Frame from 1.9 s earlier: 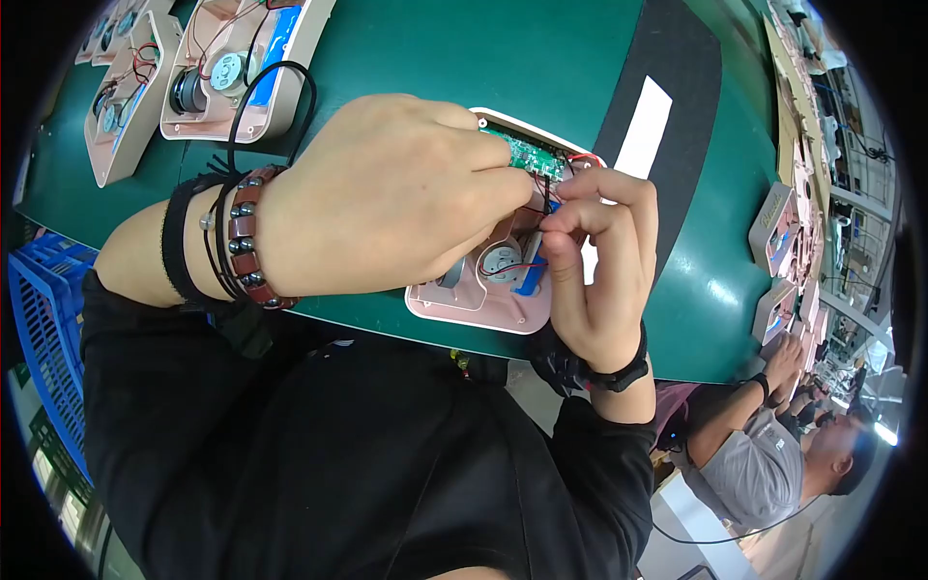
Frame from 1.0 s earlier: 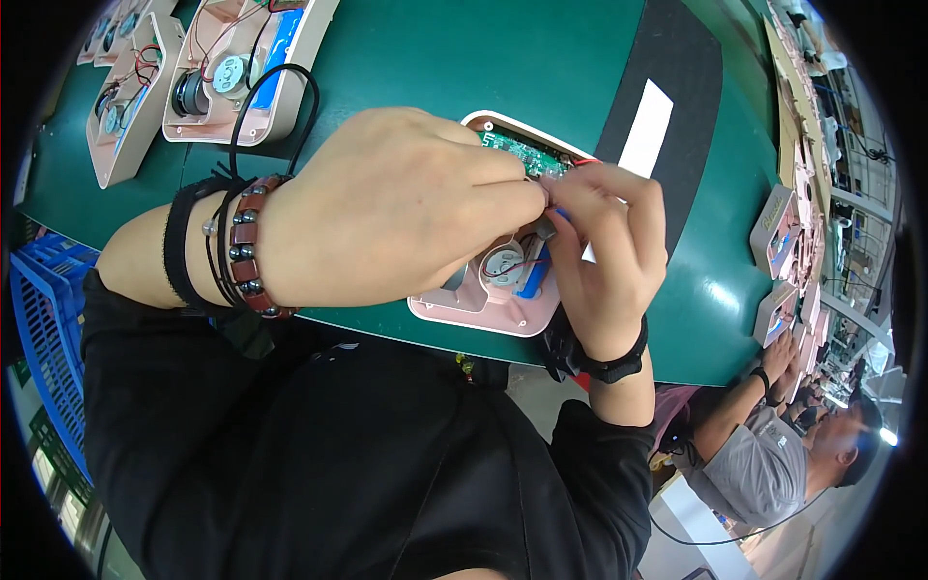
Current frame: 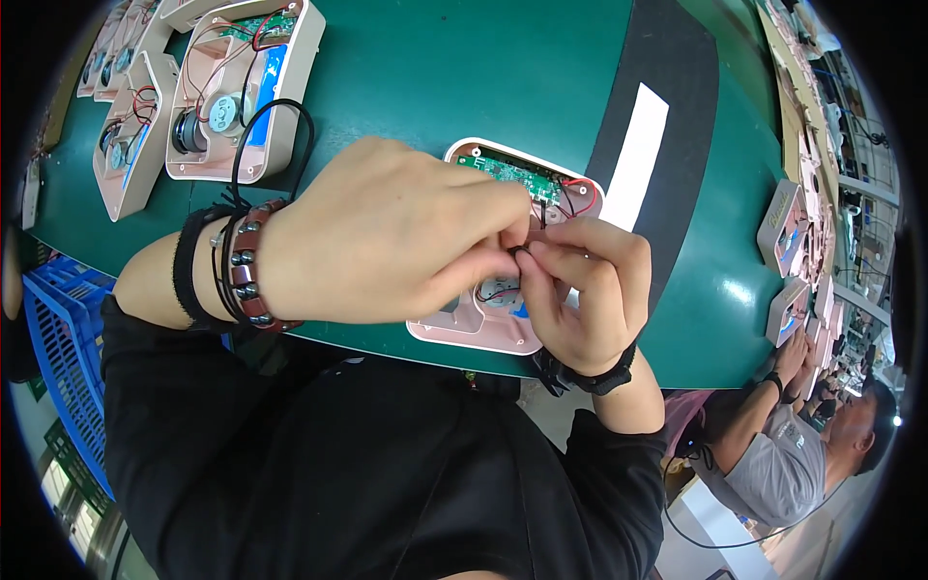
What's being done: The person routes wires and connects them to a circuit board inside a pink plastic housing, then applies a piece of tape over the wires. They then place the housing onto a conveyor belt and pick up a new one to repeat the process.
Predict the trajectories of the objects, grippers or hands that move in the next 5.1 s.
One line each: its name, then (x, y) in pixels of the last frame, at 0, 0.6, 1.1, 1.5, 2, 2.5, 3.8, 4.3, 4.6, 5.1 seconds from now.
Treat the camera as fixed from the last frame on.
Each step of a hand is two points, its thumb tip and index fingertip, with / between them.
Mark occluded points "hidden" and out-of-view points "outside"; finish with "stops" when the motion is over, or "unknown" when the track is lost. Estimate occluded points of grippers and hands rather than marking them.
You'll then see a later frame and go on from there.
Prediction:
pink plastic housing with electronics: (505, 249) (505, 249) (505, 249) (505, 249) (505, 249) (505, 249) (508, 236) (736, 281) (729, 299) (747, 296)
small black tape strip: (518, 252) (514, 238) (508, 256) (507, 240) (515, 242) hidden (529, 201) hidden hidden hidden
left hand: (494, 259)/(485, 242) (496, 254)/(467, 222) (495, 269)/(475, 237) (485, 249)/(473, 239) (483, 249)/(481, 240) (466, 264)/(474, 255) (406, 213)/(387, 187) unknown
right hand: (519, 248)/(535, 247) (526, 247)/(540, 240) (497, 257)/(513, 241) (515, 247)/(522, 247) (523, 249)/(526, 245) (519, 260)/(522, 259) (490, 334)/(497, 330) (711, 328)/(717, 330) (702, 352)/(717, 345) (687, 310)/(699, 296)

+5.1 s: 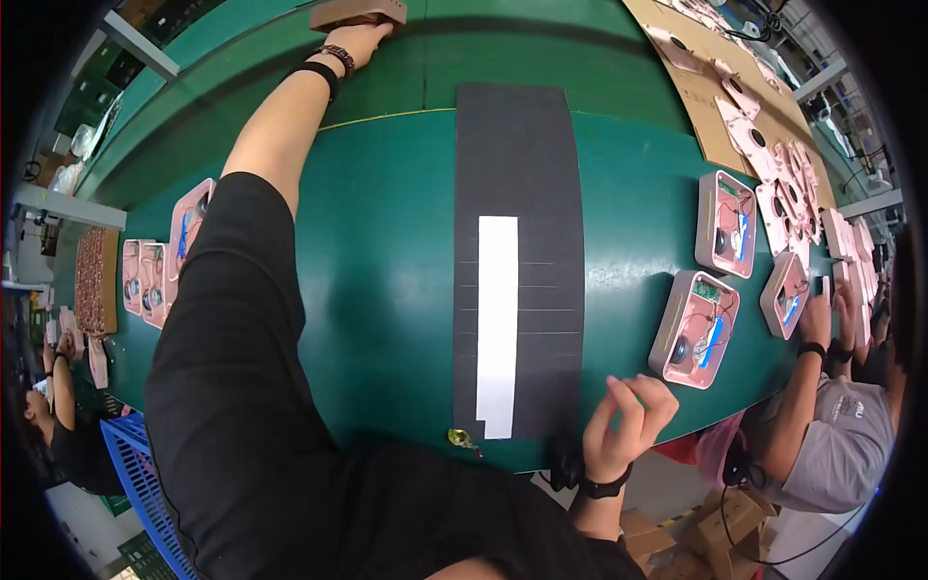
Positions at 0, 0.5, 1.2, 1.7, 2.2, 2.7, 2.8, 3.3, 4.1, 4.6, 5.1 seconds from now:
pink plastic housing with electronics: (358, 14) (398, 11) (412, 27) (347, 356) (379, 386) (388, 389) (383, 393) (369, 397) (392, 390) (399, 384) (400, 385)
round black speaker: hidden hidden (421, 20) (322, 371) (369, 408) (387, 402) (389, 405) (373, 433) (385, 421) stops
left hand: (372, 61)/(387, 47) (384, 42)/(404, 28) (393, 35)/(405, 28) (398, 406)/(397, 381) (368, 452)/(344, 418) (380, 450)/(353, 420) (374, 450)/(344, 416) (375, 462)/(347, 417) (380, 454)/(345, 419) (382, 457)/(369, 428) (380, 456)/(350, 418)
right hand: (617, 391)/(613, 379) (614, 369)/(615, 358) (569, 374)/(565, 364) (543, 369)/(534, 368) (427, 464)/(404, 458) (409, 417)/(381, 388) (408, 425)/(379, 394) (389, 459)/(360, 430) (396, 441)/(386, 421) stops

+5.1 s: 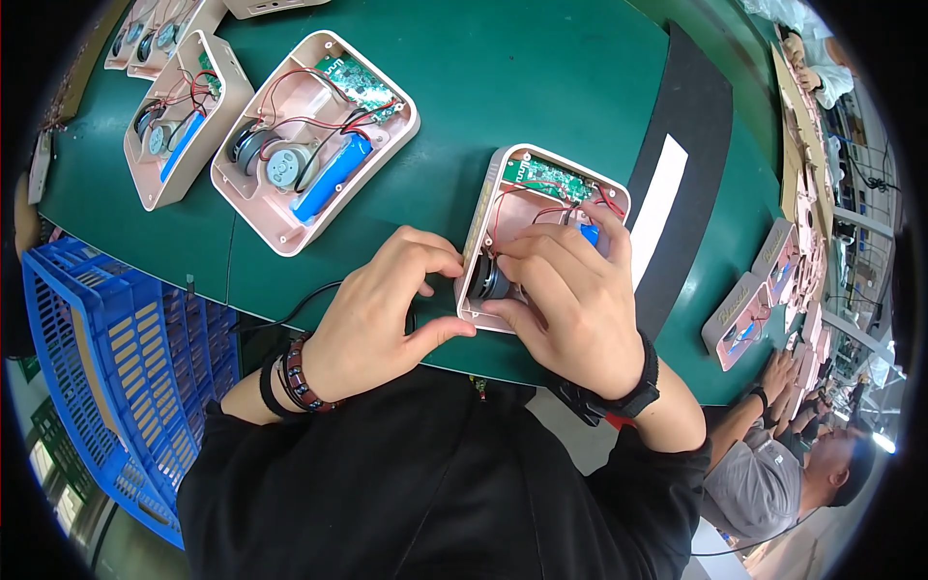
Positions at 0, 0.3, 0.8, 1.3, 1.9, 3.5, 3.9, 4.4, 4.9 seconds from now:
pink plastic housing with electronics: (544, 242) (538, 236) (528, 219) (523, 196) (547, 213) (565, 226) stops
round black speaker: (490, 277) (486, 269) (470, 249) (477, 228) (501, 244) (515, 258) stops
small black tape strip: hidden hidden hidden hidden hidden (622, 181) (617, 139) (600, 142) (591, 194)
left hand: (470, 328)/(459, 263) (464, 326)/(472, 277) (444, 288)/(450, 253) (455, 261)/(458, 212) (473, 294)/(484, 242) (564, 195)/(556, 182) (568, 223)/(556, 208) (559, 207)/(546, 200) (564, 207)/(550, 198)
right hand: (494, 310)/(511, 275) (491, 302)/(503, 268) (484, 264)/(487, 238) (597, 334)/(608, 312) (579, 343)/(587, 330) (567, 273)/(624, 182) (574, 217)/(620, 148) (583, 217)/(596, 174) (588, 218)/(600, 205)

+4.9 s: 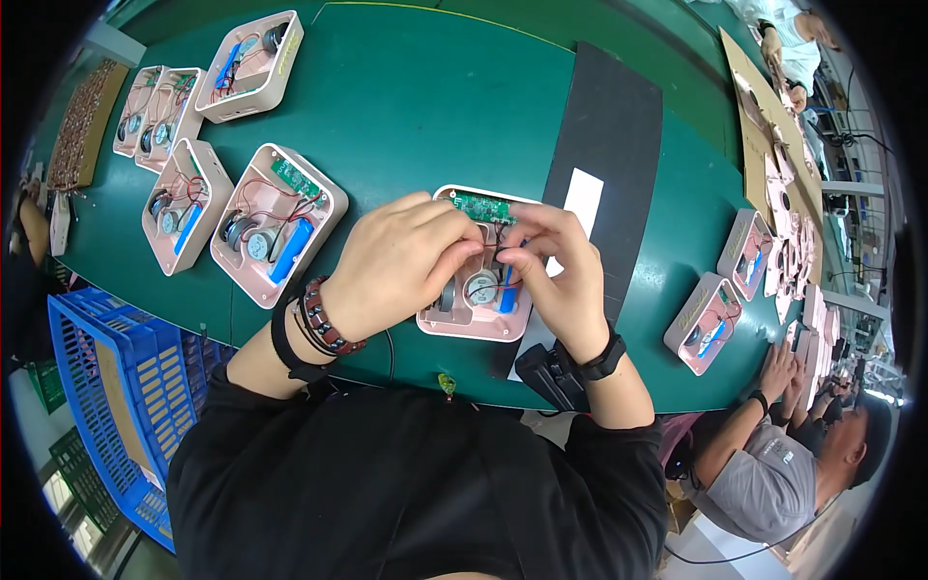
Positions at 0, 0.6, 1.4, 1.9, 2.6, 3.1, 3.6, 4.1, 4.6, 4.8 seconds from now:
small black tape strip: (503, 232) (490, 242) (501, 245) (497, 247) (488, 241) (487, 239) (484, 238) (493, 237) (502, 239) (502, 236)
left hand: (474, 249)/(461, 243) (475, 249)/(462, 243) (484, 250)/(471, 247) (481, 254)/(467, 245) (478, 246)/(473, 241) (476, 233)/(467, 230) (474, 226)/(467, 225) (475, 243)/(480, 232) (489, 250)/(483, 244) (487, 251)/(480, 243)
right hand: (504, 254)/(511, 240) (500, 246)/(505, 240) (505, 271)/(511, 263) (503, 273)/(508, 273) (500, 246)/(501, 235) (501, 240)/(504, 236) (499, 254)/(497, 246) (500, 242)/(510, 238) (503, 237)/(512, 235) (503, 234)/(513, 231)

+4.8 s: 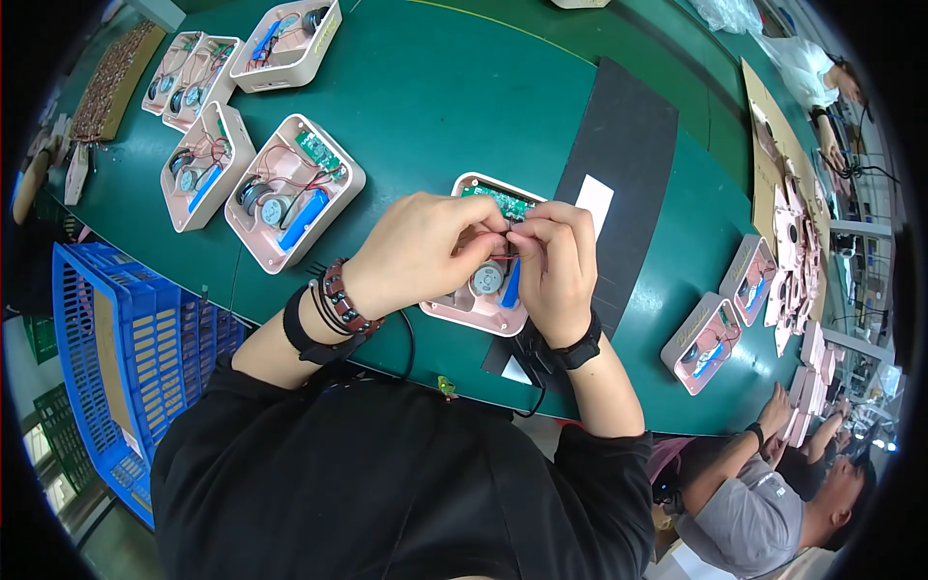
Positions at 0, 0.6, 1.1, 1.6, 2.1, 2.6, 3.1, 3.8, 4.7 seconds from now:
pink plastic housing with electronics: (489, 254) (489, 254) (489, 254) (489, 254) (489, 254) (489, 254) (489, 254) (487, 253) (698, 290)
pink plastic housing with electronics: (580, 3) (580, 3) (580, 3) (580, 3) (580, 3) (580, 3) (580, 3) (580, 3) (738, 119)
round black speaker: (445, 282) (445, 282) hidden hidden hidden hidden hidden (441, 271) (678, 289)
left hand: (493, 243)/(488, 235) (485, 229)/(471, 221) (484, 234)/(473, 228) (483, 241)/(483, 230) (481, 234)/(482, 230) (477, 246)/(478, 240) (474, 237)/(477, 234) (443, 195)/(436, 175) (726, 119)/(732, 115)
right hand: (511, 229)/(520, 226) (504, 237)/(506, 227) (512, 234)/(508, 238) (516, 231)/(511, 235) (519, 237)/(515, 244) (519, 241)/(514, 248) (524, 244)/(511, 247) (492, 328)/(491, 315) (656, 329)/(672, 330)

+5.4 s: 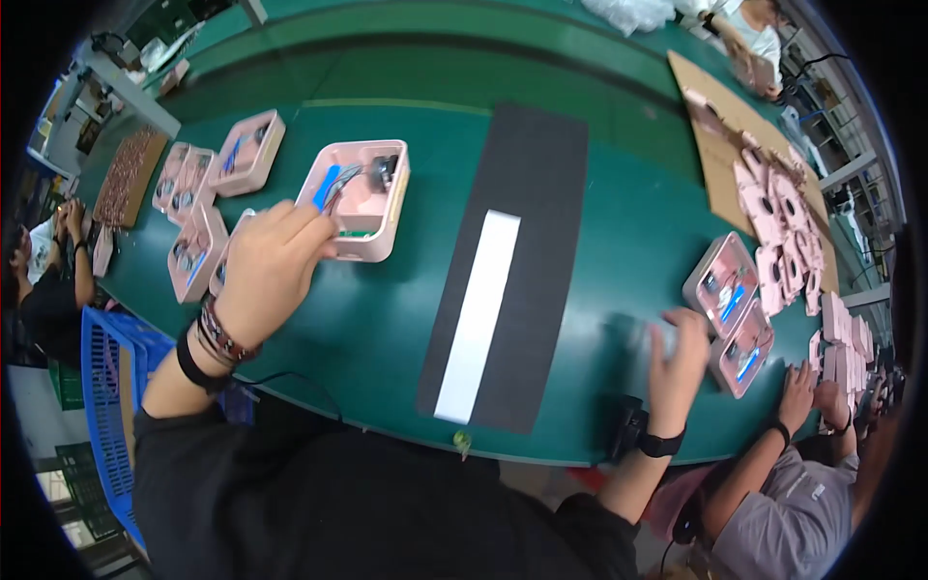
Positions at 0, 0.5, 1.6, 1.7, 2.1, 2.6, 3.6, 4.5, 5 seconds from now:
pink plastic housing with electronics: (352, 199) (335, 274) (323, 269) stops
small black tape strip: hidden hidden (512, 210) (512, 210) (510, 207) (424, 298) (368, 229) (379, 243) (405, 241)
left hand: (327, 247)/(331, 237) (322, 323)/(322, 318) (442, 385)/(464, 351) (442, 386)/(464, 351) (443, 389)/(464, 352) (400, 346)/(413, 314) (362, 314)/(356, 282) (351, 341)/(354, 328) (363, 353)/(362, 319)
right hand: (649, 334)/(666, 322) (487, 424)/(491, 404) (512, 201)/(513, 202) (511, 201)/(513, 203) (516, 194)/(516, 194) (447, 299)/(430, 294) (395, 300)/(364, 225) (386, 341)/(371, 251) (390, 334)/(393, 250)

